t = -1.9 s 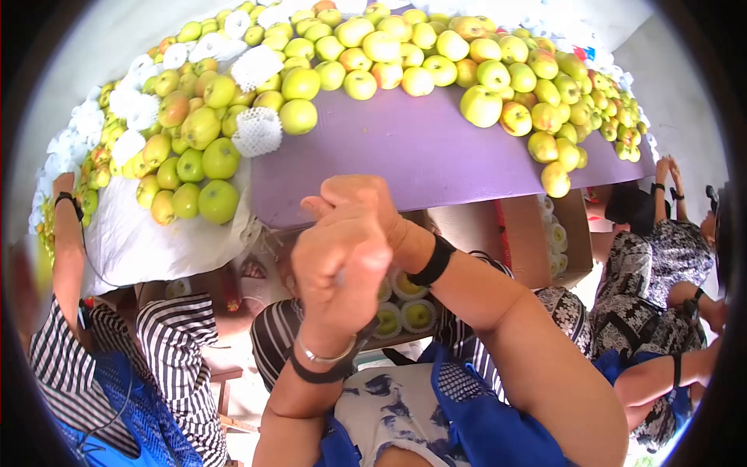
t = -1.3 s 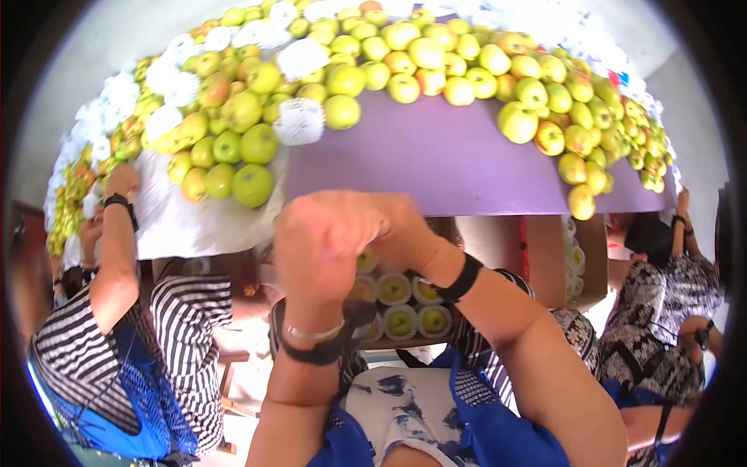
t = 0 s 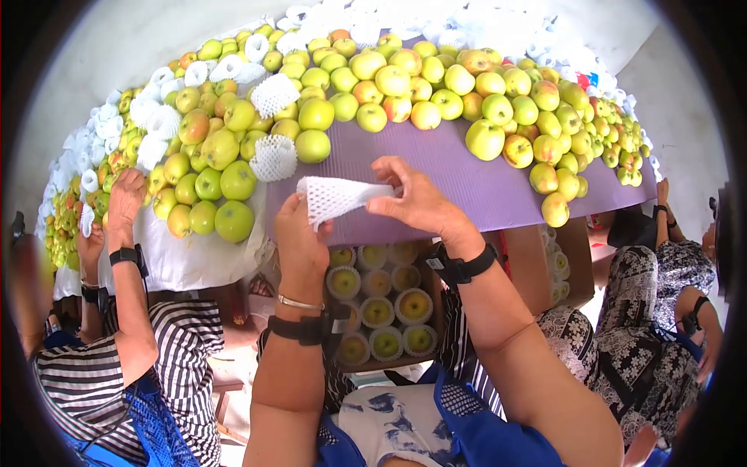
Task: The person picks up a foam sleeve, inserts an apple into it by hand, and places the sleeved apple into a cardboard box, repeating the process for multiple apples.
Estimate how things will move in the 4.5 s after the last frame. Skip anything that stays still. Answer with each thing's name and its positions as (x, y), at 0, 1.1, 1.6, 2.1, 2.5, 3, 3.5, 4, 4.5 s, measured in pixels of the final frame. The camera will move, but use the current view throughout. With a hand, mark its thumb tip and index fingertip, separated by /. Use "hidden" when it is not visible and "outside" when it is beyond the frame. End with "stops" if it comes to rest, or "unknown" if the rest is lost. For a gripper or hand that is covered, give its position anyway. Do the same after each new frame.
white foam net sleeve: (338, 197) (305, 199) (315, 201) (317, 190) (333, 194) (339, 191) (345, 180) (335, 189) (334, 189)
yellow apple with red blush: (392, 81) (369, 84) (346, 163) (328, 210) (341, 192) (348, 192) (355, 192) (332, 186) (327, 189)
left hand: (309, 192)/(317, 187) (284, 192)/(289, 190) (303, 192)/(298, 190) (323, 187)/(313, 186) (321, 186)/(323, 183) (330, 192)/(327, 190) (345, 203)/(334, 195) (328, 191)/(314, 174) (327, 195)/(309, 174)
right hand: (370, 202)/(380, 174) (374, 75)/(382, 81) (393, 164)/(368, 143) (361, 200)/(333, 188) (358, 199)/(349, 174) (350, 208)/(357, 170) (356, 205)/(361, 163) (359, 187)/(365, 174) (363, 183)/(363, 171)

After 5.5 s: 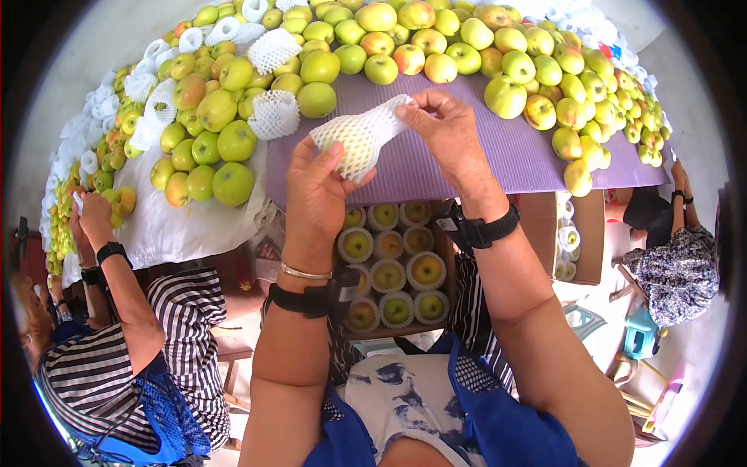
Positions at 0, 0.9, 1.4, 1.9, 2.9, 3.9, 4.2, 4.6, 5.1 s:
white foam net sleeve: (360, 137) (369, 142) (368, 143) (347, 141) (320, 137) (384, 158) (372, 143) (355, 144) (372, 159)
yellow apple with red blush: (347, 147) (360, 150) (359, 152) (343, 149) (321, 136) (391, 155) (371, 136) (355, 135) (378, 153)
left hand: (337, 143)/(333, 129) (341, 145)/(341, 124) (350, 148)/(346, 127) (342, 147)/(339, 129) (289, 142)/(319, 117) (353, 162)/(360, 123) (328, 143)/(353, 116) (318, 143)/(354, 114) (333, 143)/(368, 134)
right hand: (401, 109)/(403, 112) (388, 116)/(392, 114) (375, 120)/(376, 119) (360, 153)/(351, 132) (342, 173)/(345, 157) (402, 103)/(392, 116) (405, 104)/(394, 117) (399, 117)/(400, 119) (383, 190)/(359, 112)

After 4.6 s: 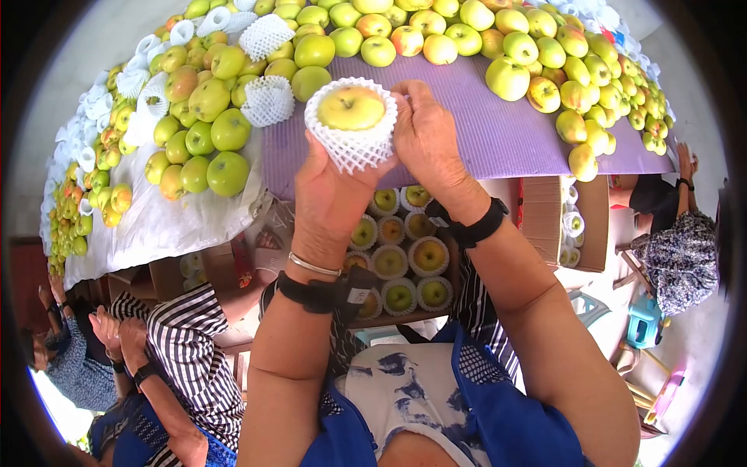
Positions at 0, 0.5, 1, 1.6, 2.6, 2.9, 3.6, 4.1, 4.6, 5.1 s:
white foam net sleeve: (351, 126) (370, 140) (368, 147) (393, 182) (392, 220) (382, 224) (374, 230) (373, 227) (378, 229) (378, 232)
yellow apple with red blush: (351, 117) (376, 135) (377, 141) (393, 178) (394, 217) (384, 221) (375, 228) (374, 225) (378, 228) (377, 231)
left hand: (311, 125)/(349, 94) (327, 125)/(365, 115) (345, 134)/(370, 126) (300, 141)/(351, 140) (363, 247)/(365, 244) (356, 250)/(357, 246) (349, 247)/(346, 243) (353, 247)/(353, 242) (359, 241)/(361, 223) (353, 238)/(359, 220)
right hand: (397, 97)/(398, 99) (381, 173)/(354, 91) (376, 168)/(355, 114) (415, 217)/(368, 147) (390, 231)/(391, 200) (383, 237)/(380, 206) (378, 238)/(368, 213) (368, 243)/(373, 205) (374, 234)/(374, 215) (375, 239)/(370, 215)

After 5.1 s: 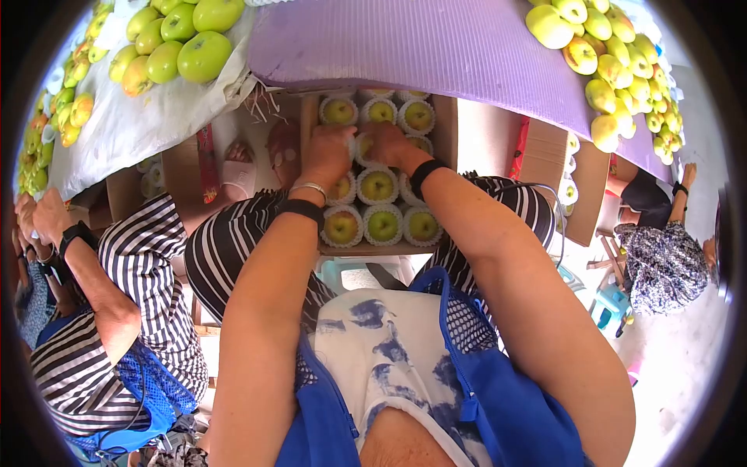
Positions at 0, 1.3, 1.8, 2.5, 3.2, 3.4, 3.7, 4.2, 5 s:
white foam net sleeve: outside outside outside (378, 24) (430, 13) (425, 3) (437, 1) (363, 37) (344, 20)
left hand: (343, 150)/(353, 132) (219, 41)/(242, 51) (191, 42)/(212, 44) (359, 10)/outside (429, 31)/(406, 24) (399, 7)/(368, 8) outside/(387, 7) outside outside
right hand: (366, 156)/(364, 130) (396, 105)/(402, 95) outside outside (470, 11)/(485, 7) (474, 7)/outside (480, 17)/outside outside (368, 62)/(356, 52)

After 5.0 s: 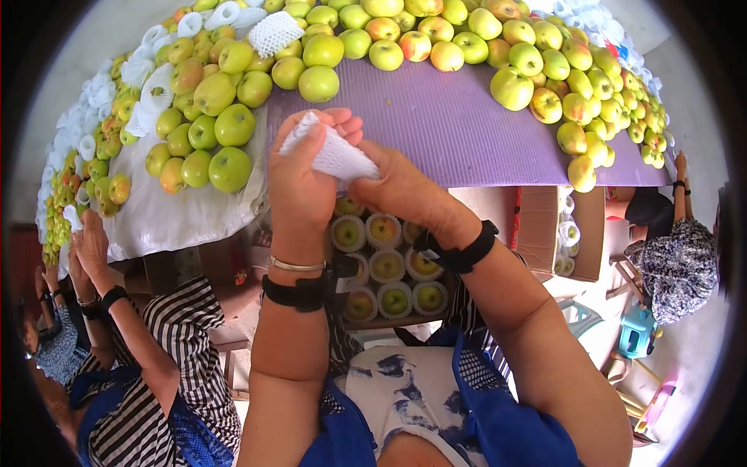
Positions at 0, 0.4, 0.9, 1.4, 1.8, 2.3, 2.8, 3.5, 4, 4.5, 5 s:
white foam net sleeve: (330, 149) (336, 183) (311, 215) (284, 190) (325, 171) (344, 163) (316, 163) (165, 168) (125, 214) (114, 228) (148, 183)
large green apple: (230, 169) (230, 169) (230, 169) (230, 169) (230, 169) (230, 169) (230, 169) (230, 169) (230, 169) (227, 168) (285, 158)
left hand: (316, 122)/(327, 109) (268, 152)/(314, 173) (184, 187)/(246, 222) (202, 165)/(260, 170) (303, 165)/(314, 138) (308, 171)/(316, 142) (297, 161)/(302, 143) (165, 201)/(168, 186) (137, 241)/(137, 231) (128, 249)/(129, 239) (150, 193)/(152, 185)
right hand: (351, 187)/(343, 176) (338, 182)/(350, 175) (326, 209)/(334, 200) (328, 187)/(339, 176) (365, 160)/(379, 155) (364, 158)/(373, 146) (347, 164)/(355, 154) (387, 124)/(396, 121) (231, 185)/(229, 157) (214, 197)/(214, 155) (276, 173)/(254, 144)

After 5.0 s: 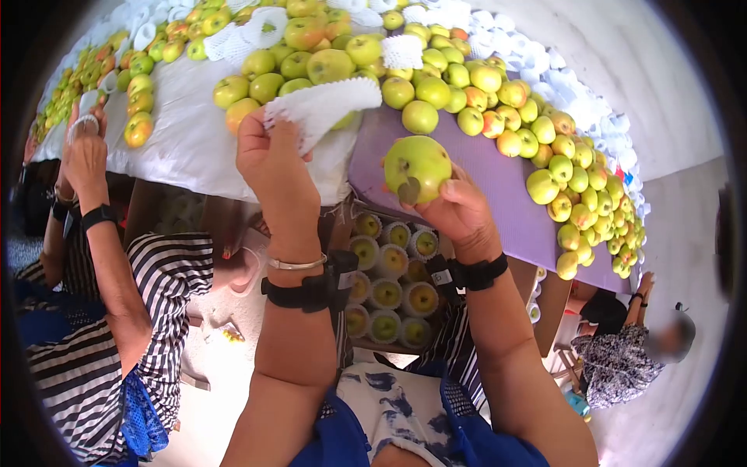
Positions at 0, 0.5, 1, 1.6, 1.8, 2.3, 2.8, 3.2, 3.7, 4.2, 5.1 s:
white foam net sleeve: (322, 107) (426, 155) (450, 160) (461, 173) (464, 176) (468, 167) (458, 167) (456, 171) (465, 188) (477, 185) (463, 170)
large green apple: (417, 169) (489, 185) (469, 208) (471, 178) (466, 179) (461, 181) (452, 178) (447, 166) (456, 189) (470, 183) (443, 172)
left hand: (279, 116)/(283, 110) (414, 143)/(406, 143) (451, 158)/(438, 157) (453, 168)/(453, 162) (454, 170)/(455, 163) (460, 181)/(460, 179) (459, 181)/(446, 163) (451, 169)/(439, 154) (453, 195)/(456, 167) (455, 193)/(454, 181) (458, 169)/(452, 152)
right hand: (448, 183)/(405, 144) (520, 214)/(489, 159) (508, 230)/(462, 180) (494, 193)/(472, 163) (479, 193)/(468, 164) (448, 196)/(471, 168) (453, 194)/(486, 161) (479, 179)/(484, 177) (460, 206)/(470, 167) (478, 191)/(487, 163) (494, 184)/(510, 164)

